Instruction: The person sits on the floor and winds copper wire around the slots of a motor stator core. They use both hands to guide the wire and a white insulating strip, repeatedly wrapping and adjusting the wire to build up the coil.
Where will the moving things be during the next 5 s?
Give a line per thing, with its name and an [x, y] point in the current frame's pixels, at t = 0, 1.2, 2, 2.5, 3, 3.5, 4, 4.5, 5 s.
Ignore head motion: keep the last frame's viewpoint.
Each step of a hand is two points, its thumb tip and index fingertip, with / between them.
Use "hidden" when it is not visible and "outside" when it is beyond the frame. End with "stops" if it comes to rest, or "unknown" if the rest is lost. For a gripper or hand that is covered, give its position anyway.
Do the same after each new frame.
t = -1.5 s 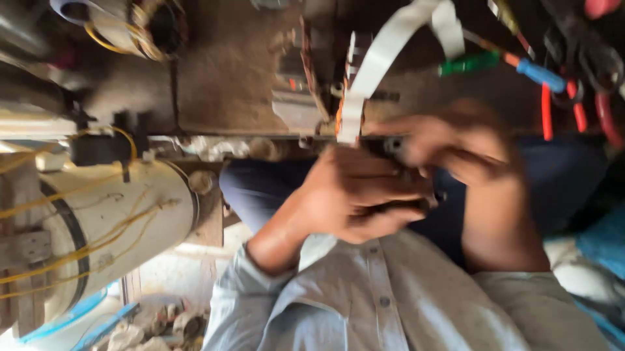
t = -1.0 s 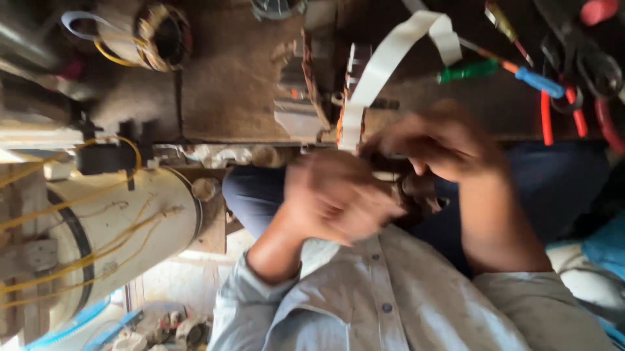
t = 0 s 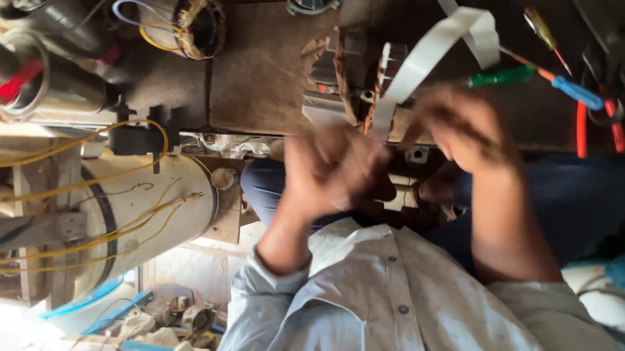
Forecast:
thin orange wire-winding needle with copper wire: hidden [461, 177] [427, 143] [411, 126] [421, 133] [441, 148] [452, 167] [441, 173] [431, 179]
left hand: [386, 143]/[386, 142] [372, 130]/[375, 130] [355, 111]/[353, 113] [355, 110]/[351, 110] [360, 109]/[356, 107] [356, 113]/[357, 107] [362, 126]/[364, 120] [384, 166]/[388, 164] [395, 147]/[397, 144]
right hand: [430, 129]/[418, 127] [472, 174]/[458, 167] [425, 118]/[419, 119] [446, 137]/[433, 136] [440, 139]/[427, 133] [461, 148]/[451, 154] [464, 163]/[454, 158] [465, 178]/[458, 178] [471, 176]/[457, 180]

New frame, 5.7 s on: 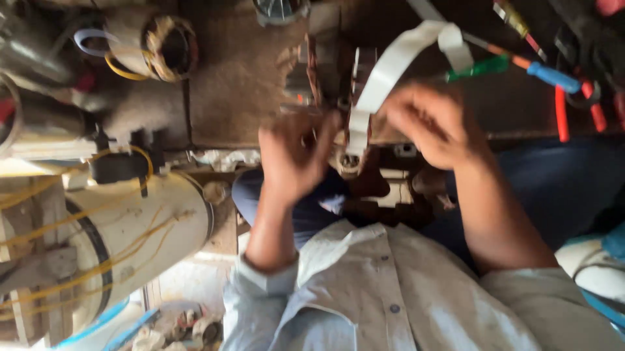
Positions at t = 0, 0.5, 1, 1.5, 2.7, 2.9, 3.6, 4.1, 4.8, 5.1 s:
thin orange wire-winding needle with copper wire: hidden hidden hidden [392, 120] hidden hidden hidden hidden [396, 131] [408, 139]
left hand: [338, 121]/[340, 132] [337, 123]/[328, 128] [334, 113]/[331, 111] [331, 116]/[333, 110] [389, 161]/[384, 157] [330, 116]/[327, 113] [376, 190]/[375, 180] [375, 186]/[370, 187] [334, 116]/[332, 115] [375, 165]/[364, 163]
right hand: [409, 132]/[401, 131] [407, 118]/[395, 115] [405, 119]/[393, 122] [411, 121]/[402, 113] [418, 151]/[402, 142] [418, 133]/[403, 117] [431, 168]/[417, 171] [435, 173]/[425, 180] [425, 140]/[412, 132] [421, 143]/[408, 143]

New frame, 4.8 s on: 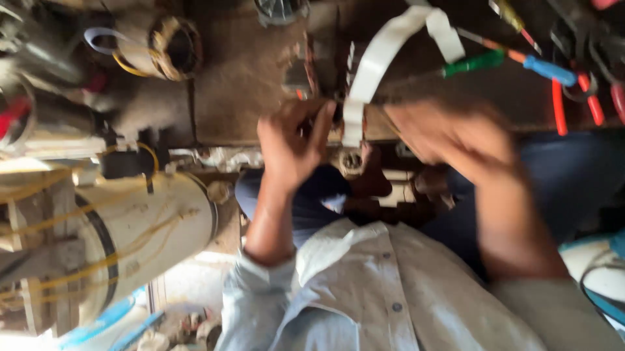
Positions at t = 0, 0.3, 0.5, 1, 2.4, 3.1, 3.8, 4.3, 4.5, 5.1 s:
thin orange wire-winding needle with copper wire: [392, 123] [403, 131] [411, 137] [418, 146] [411, 136] hidden hidden [418, 147] hidden hidden
left hand: [330, 109]/[329, 109] [371, 156]/[360, 154] [333, 112]/[331, 109] [341, 117]/[340, 111] [338, 114]/[336, 116] [381, 200]/[381, 180] [333, 111]/[330, 103] [336, 121]/[337, 114] [400, 181]/[400, 170] [331, 114]/[327, 117]
right hand: [420, 131]/[407, 124] [418, 136]/[405, 137] [441, 138]/[426, 142] [440, 156]/[429, 152] [417, 122]/[410, 123] [450, 156]/[433, 154] [424, 136]/[411, 128] [440, 150]/[426, 151] [429, 150]/[420, 154] [398, 122]/[385, 121]

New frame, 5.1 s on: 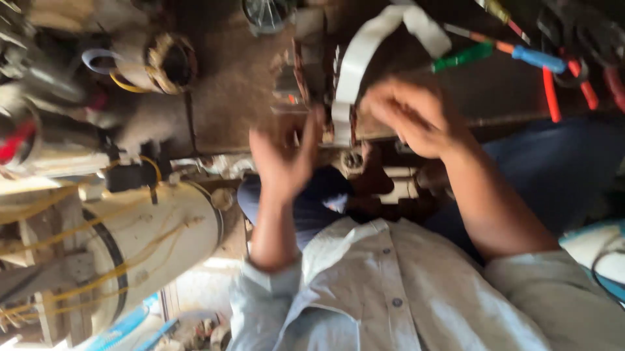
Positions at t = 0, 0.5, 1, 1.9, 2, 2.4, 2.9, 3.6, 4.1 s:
thin orange wire-winding needle with copper wire: hidden hidden hidden hidden [418, 151] [398, 114] [413, 127] hidden hidden
left hand: [320, 116]/[316, 120] [329, 116]/[323, 124] [325, 110]/[325, 112] [320, 112]/[320, 120] [334, 132]/[333, 127] [334, 109]/[334, 109] [335, 113]/[330, 108] [370, 176]/[376, 169] [363, 145]/[359, 143]
right hand: [388, 119]/[376, 119] [383, 111]/[371, 112] [392, 108]/[381, 106] [395, 114]/[388, 112] [428, 147]/[417, 145] [422, 111]/[414, 116] [432, 130]/[424, 128] [403, 139]/[392, 139] [406, 133]/[395, 136]

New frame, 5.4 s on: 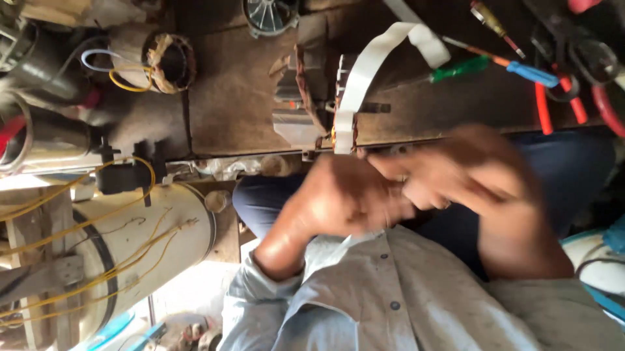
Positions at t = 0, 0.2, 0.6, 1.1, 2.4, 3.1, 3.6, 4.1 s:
left hand: [374, 200]/[374, 195] [330, 116]/[325, 118] [324, 128]/[316, 142] [321, 123]/[318, 131] [345, 168]/[332, 174] [315, 127]/[311, 142] [323, 117]/[319, 122] [318, 124]/[316, 122]
right hand: [445, 184]/[412, 162] [399, 127]/[386, 122] [379, 116]/[367, 122] [387, 125]/[381, 127] [384, 150]/[375, 147] [389, 135]/[375, 126] [395, 121]/[388, 125] [397, 129]/[391, 125]

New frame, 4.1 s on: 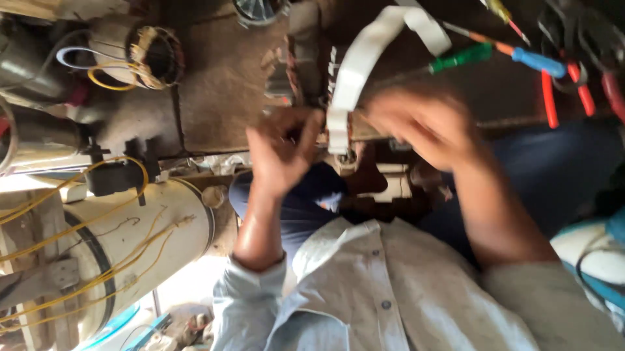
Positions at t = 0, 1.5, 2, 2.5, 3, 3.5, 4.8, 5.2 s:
thin orange wire-winding needle with copper wire: hidden [412, 141] [426, 156] [420, 171] [408, 172] hidden [419, 168] [405, 149]
left hand: [311, 120]/[309, 118] [333, 127]/[332, 118] [342, 132]/[338, 121] [355, 153]/[351, 143] [347, 165]/[353, 159] [360, 177]/[361, 179] [335, 134]/[334, 134] [321, 123]/[317, 124]
right hand: [394, 124]/[387, 120] [435, 141]/[427, 134] [446, 173]/[454, 154] [484, 161]/[464, 167] [458, 165]/[445, 176] [450, 171]/[433, 174] [429, 150]/[412, 141] [434, 142]/[417, 137]

